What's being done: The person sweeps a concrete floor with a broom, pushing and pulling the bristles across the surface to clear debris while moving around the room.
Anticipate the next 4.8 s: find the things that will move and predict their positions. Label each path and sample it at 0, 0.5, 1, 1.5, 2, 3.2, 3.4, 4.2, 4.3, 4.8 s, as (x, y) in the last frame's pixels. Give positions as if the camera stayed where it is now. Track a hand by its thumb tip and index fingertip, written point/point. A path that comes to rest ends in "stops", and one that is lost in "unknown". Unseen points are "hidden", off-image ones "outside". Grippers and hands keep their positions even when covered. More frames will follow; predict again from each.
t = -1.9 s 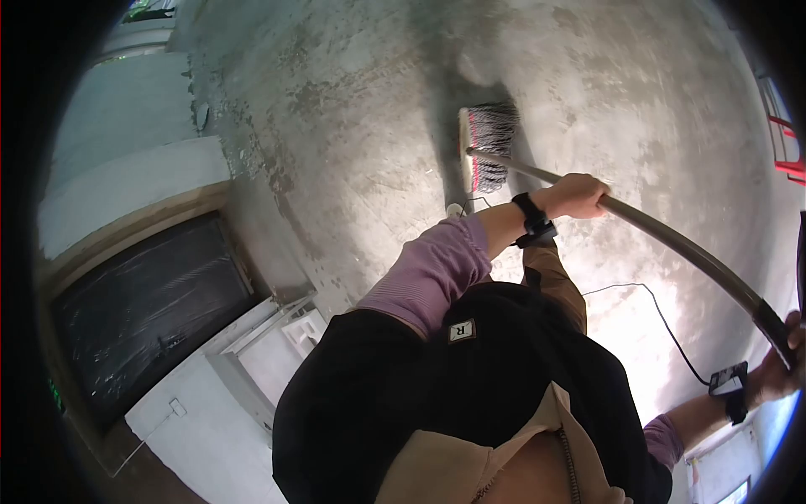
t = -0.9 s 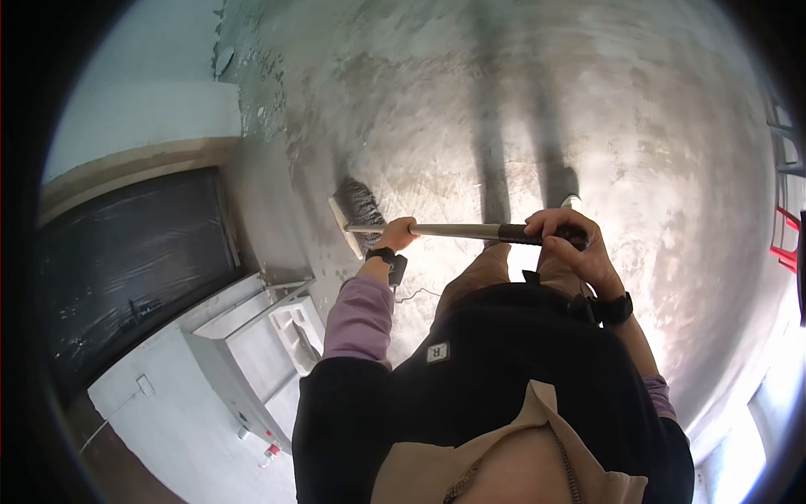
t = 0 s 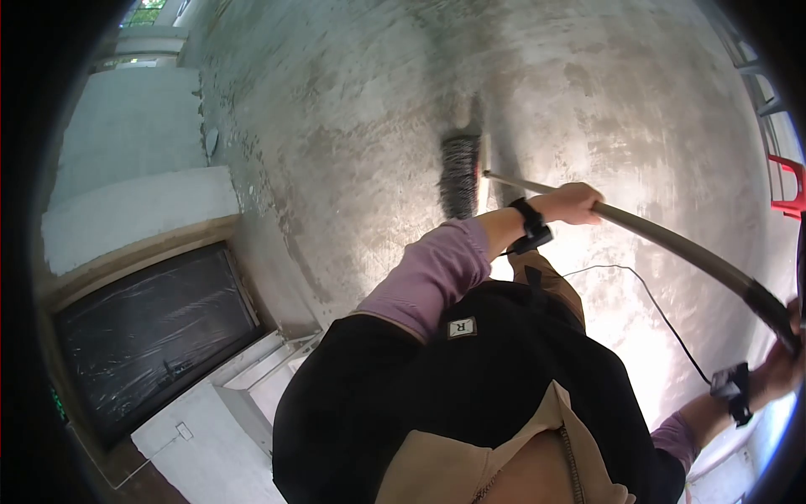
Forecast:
long-handled broom: (609, 212) (594, 181) (354, 177) (294, 200) (300, 140) outside (308, 27) (269, 56) (275, 40) outside
left hand: (598, 222)/(592, 213) (586, 193)/(580, 186) (389, 189)/(385, 187) (332, 211)/(328, 210) (343, 167)/(338, 167) (416, 35)/(412, 35) (357, 61)/(355, 62) (302, 94)/(300, 95) (308, 78)/(306, 80) outside

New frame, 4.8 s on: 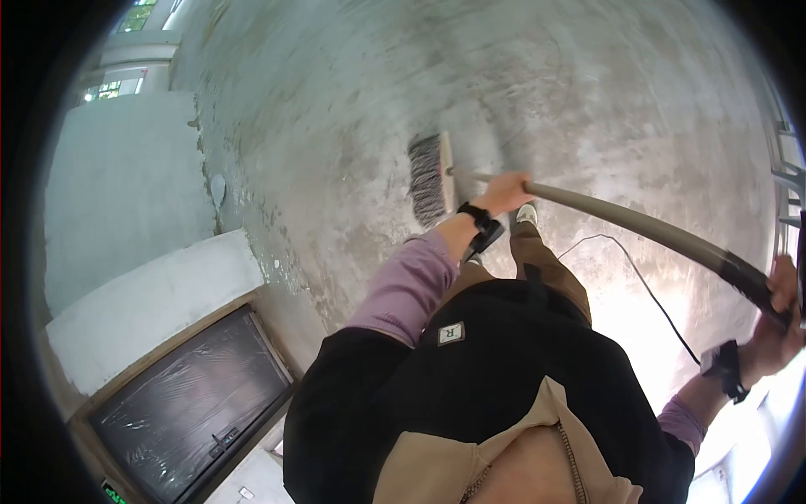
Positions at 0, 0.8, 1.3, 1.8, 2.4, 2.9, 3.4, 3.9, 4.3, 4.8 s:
long-handled broom: (542, 190) (469, 121) (296, 173) (285, 156) (408, 1) outside (296, 65) (238, 121) (255, 72) outside
left hand: (533, 196)/(525, 191) (491, 149)/(488, 141) (339, 191)/(335, 189) (322, 184)/(320, 183) (442, 49)/(436, 48) (465, 25)/(462, 26) (333, 89)/(335, 88) (269, 141)/(271, 139) (291, 91)/(292, 90) outside

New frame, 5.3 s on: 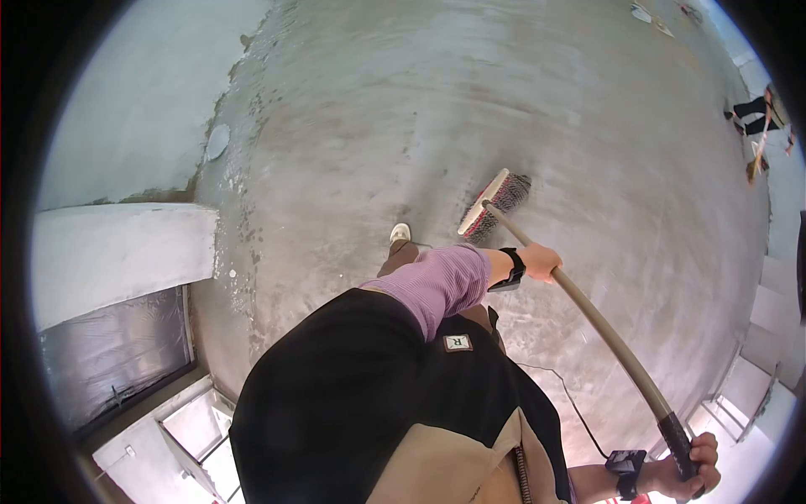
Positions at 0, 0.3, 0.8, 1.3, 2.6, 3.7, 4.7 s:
long-handled broom: (565, 282) (455, 192) (287, 147) (286, 137) (537, 93) (257, 12) outside
left hand: (550, 280)/(550, 273) (466, 214)/(465, 207) (312, 169)/(313, 165) (306, 167)/(307, 163) (529, 137)/(527, 134) (278, 64)/(280, 63) (539, 8)/(539, 8)
right hand: (700, 482)/(702, 467) (679, 320)/(678, 313) (345, 90)/(354, 92) (349, 82)/(354, 81) (736, 127)/(734, 145) outside unknown

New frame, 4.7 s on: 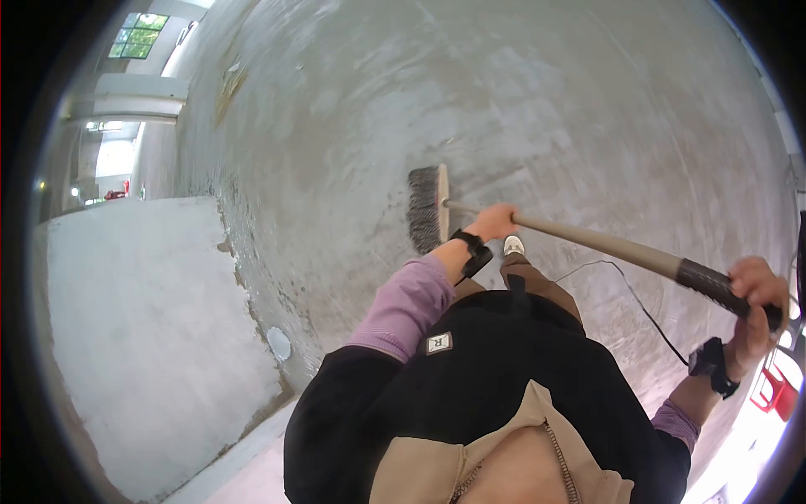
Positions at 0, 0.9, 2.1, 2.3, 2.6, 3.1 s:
long-handled broom: (528, 220) (347, 206) (300, 146) (344, 80) (393, 9) (360, 35)
left hand: (516, 227)/(513, 219) (389, 216)/(388, 211) (341, 181)/(336, 180) (383, 119)/(378, 121) (434, 47)/(430, 49) (387, 63)/(387, 64)
right hand: (754, 321)/(756, 303) (432, 120)/(444, 122) (315, 24)/(315, 25) outside unknown

